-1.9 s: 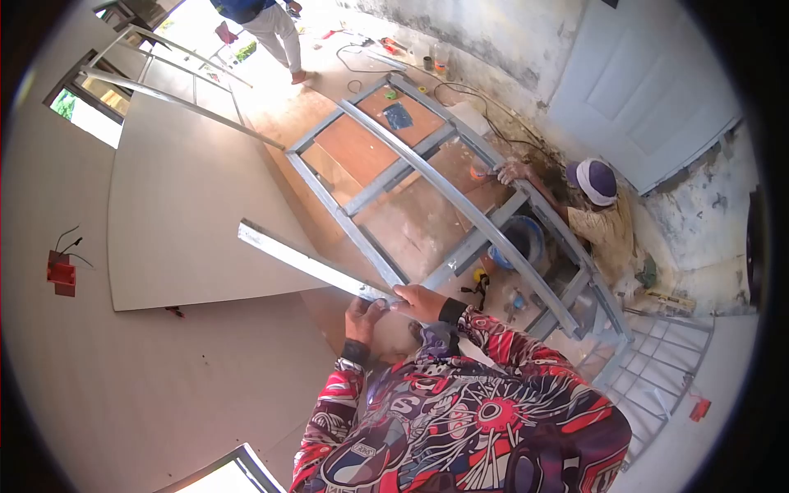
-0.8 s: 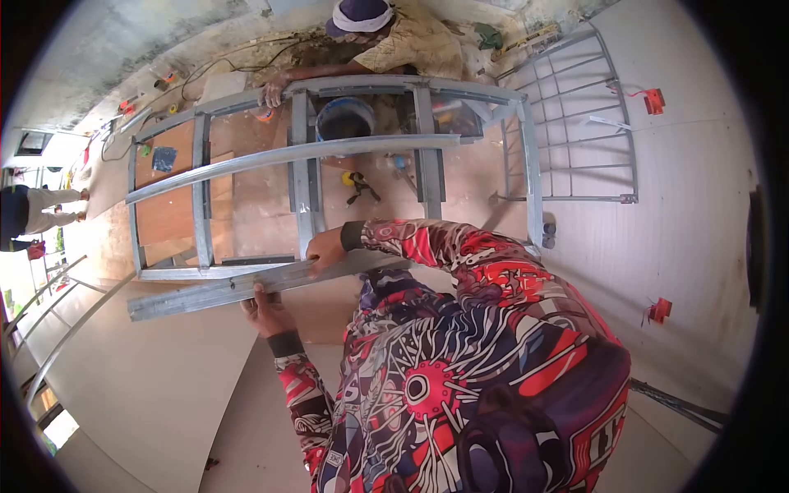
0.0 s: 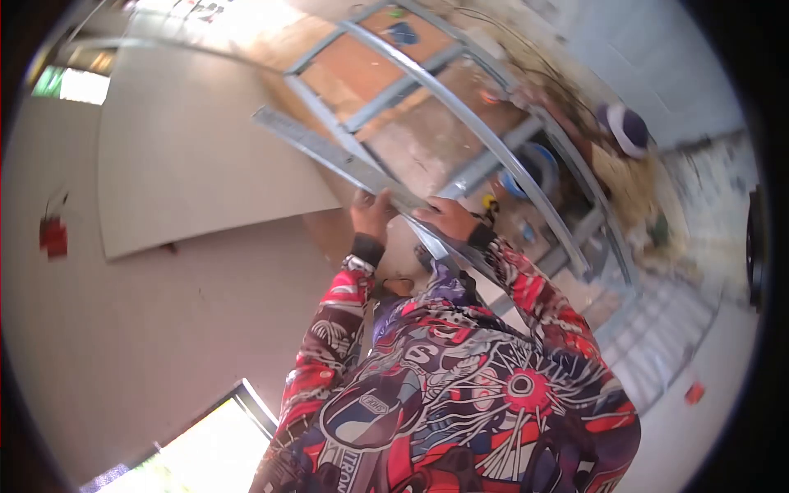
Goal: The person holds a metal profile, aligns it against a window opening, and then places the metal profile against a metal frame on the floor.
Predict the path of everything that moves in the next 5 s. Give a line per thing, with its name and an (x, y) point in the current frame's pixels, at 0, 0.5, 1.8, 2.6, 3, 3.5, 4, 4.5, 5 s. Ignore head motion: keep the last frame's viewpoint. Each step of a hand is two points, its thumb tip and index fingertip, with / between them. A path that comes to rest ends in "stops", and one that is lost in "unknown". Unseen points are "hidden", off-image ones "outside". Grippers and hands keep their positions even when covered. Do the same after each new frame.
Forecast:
silver metal channel profile: (367, 176) (324, 167) (369, 161) (363, 162) (357, 165) (350, 156) (353, 164) (367, 174) (367, 173)
left hand: (386, 190)/(381, 184) (362, 185)/(365, 182) (364, 167)/(378, 171) (365, 198)/(382, 188) (363, 202)/(382, 194) (370, 210)/(389, 195) (366, 199)/(378, 191) (403, 231)/(409, 224) (407, 234)/(411, 223)
right hand: (415, 220)/(421, 212) (418, 233)/(425, 197) (382, 155)/(379, 164) (397, 160)/(384, 168) (395, 178)/(377, 177) (396, 185)/(378, 179) (388, 182)/(380, 187) (401, 219)/(399, 213) (400, 222)/(394, 210)

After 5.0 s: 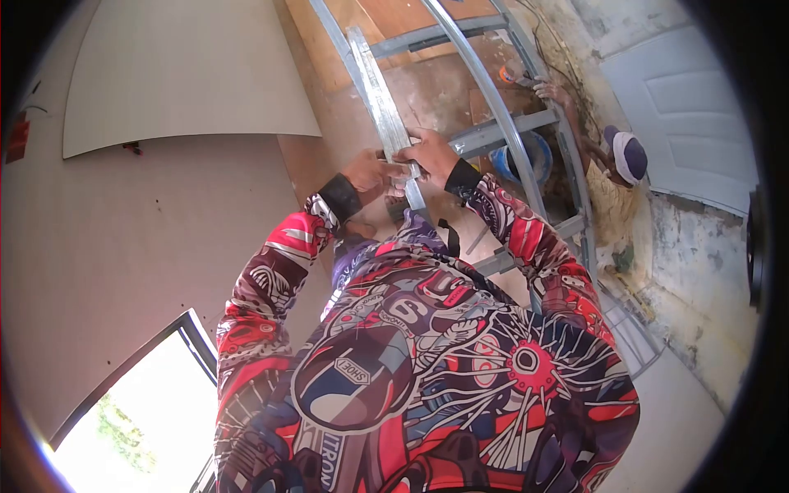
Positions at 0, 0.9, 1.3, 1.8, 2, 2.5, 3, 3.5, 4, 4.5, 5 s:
silver metal channel profile: (378, 96) (377, 82) (371, 80) (371, 86) (374, 95) (378, 98) (369, 100) (345, 108) (305, 115) (177, 362) hidden
left hand: (407, 171)/(412, 161) (376, 119)/(395, 117) (372, 114)/(391, 113) (390, 118)/(397, 128) (410, 141)/(393, 153) (365, 148)/(369, 142) (372, 142)/(369, 138) (353, 187)/(343, 154) (320, 309)/(289, 258) (234, 446)/(215, 451) unknown
right hand: (399, 157)/(394, 144) (413, 108)/(407, 117) (411, 110)/(403, 122) (411, 113)/(398, 129) (399, 118)/(392, 128) (401, 125)/(380, 133) (390, 135)/(383, 139) (382, 124)/(367, 133) (316, 89)/(294, 97) (152, 246)/(143, 261) unknown

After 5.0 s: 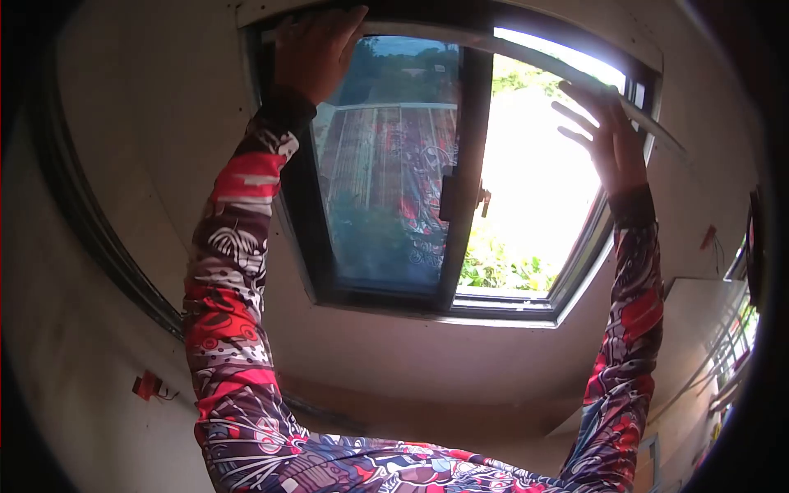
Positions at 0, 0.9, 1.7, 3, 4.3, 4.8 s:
silver metal channel profile: (499, 46) (501, 24) (516, 27) (552, 144) (643, 316) (609, 291)
left hand: (355, 33)/(367, 9) (302, 28)/(309, 7) (307, 23)/(313, 0) (469, 264)/(476, 233) (390, 8)/outside (458, 281)/(470, 272)
right hand: (618, 90)/(577, 83) (560, 31)/(528, 28) (567, 31)/(536, 34) (578, 119)/(561, 117) (638, 331)/(634, 310) (592, 309)/(587, 299)

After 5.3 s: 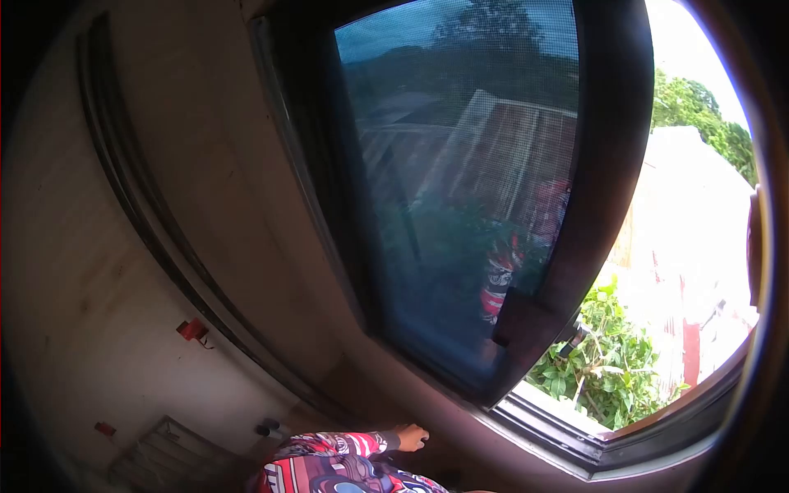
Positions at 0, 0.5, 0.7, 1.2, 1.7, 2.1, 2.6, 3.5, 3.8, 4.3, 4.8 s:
silver metal channel profile: hidden hidden hidden (552, 492) (559, 467) (701, 332) hidden outside outside outside outside
left hand: (421, 445)/(426, 438) (460, 460)/(466, 456) (466, 461)/(472, 457) (451, 466)/(457, 466) (492, 456)/(511, 455) (483, 157)/(493, 92) outside outside outside (371, 59)/(356, 50) (456, 308)/(449, 293)
right hand: outside/(626, 490) outside outside outside (547, 485)/(560, 478) (675, 284)/(682, 279) outside unknown

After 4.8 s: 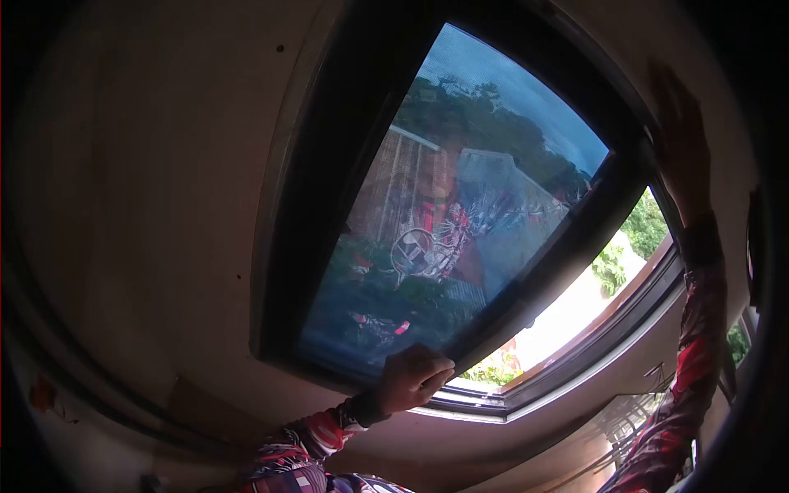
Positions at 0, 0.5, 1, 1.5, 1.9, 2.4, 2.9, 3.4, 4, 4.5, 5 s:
silver metal channel profile: (623, 80) (646, 118) (649, 129) (652, 143) (635, 119) (633, 103) (634, 93) (650, 138) (667, 168) (657, 168) (660, 168)
left hand: (448, 373)/(452, 364) (355, 326)/(336, 296) (344, 311)/(310, 281) (342, 314)/(304, 282) (400, 339)/(397, 306) (540, 23)/outside (562, 23)/outside (532, 26)/(542, 19) (498, 7)/(521, 18) outside/(496, 4) outside/(496, 4)
right hand: (660, 113)/(655, 72) (655, 128)/(660, 91) (648, 140)/(657, 81) (653, 135)/(658, 74) (642, 133)/(651, 70) (649, 118)/(649, 72) (649, 122)/(661, 75) (685, 227)/(680, 210) (694, 231)/(696, 216) (699, 235)/(692, 216) (701, 242)/(695, 221)

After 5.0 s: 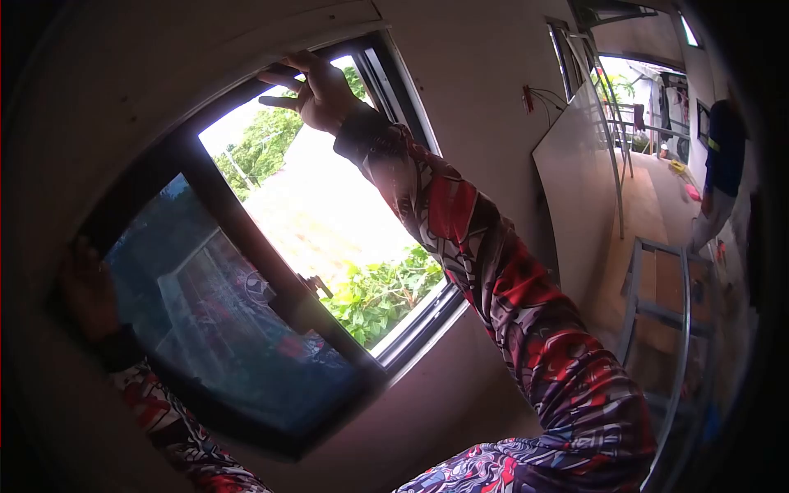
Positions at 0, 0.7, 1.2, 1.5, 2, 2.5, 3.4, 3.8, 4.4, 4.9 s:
silver metal channel profile: (191, 111) (150, 148) (142, 159) (156, 148) (178, 129) (188, 126) (188, 106) (190, 103) (159, 122) (233, 91)
left hand: (67, 264)/(72, 242) (62, 265)/(70, 252) (65, 261)/(70, 253) (85, 262)/(76, 247) (92, 261)/(84, 247) (77, 272)/(79, 253) (129, 59)/(174, 68) (125, 56)/(170, 70) (157, 168)/(146, 175) (352, 368)/(354, 377)
right hand: (288, 49)/(276, 46) (284, 61)/(269, 55) (278, 55)/(268, 55) (281, 57)/(271, 56) (276, 62)/(262, 58) (205, 113)/(191, 114) (187, 103)/(189, 96) (196, 95)/(190, 93) (187, 102)/(185, 93) (215, 81)/(205, 84)

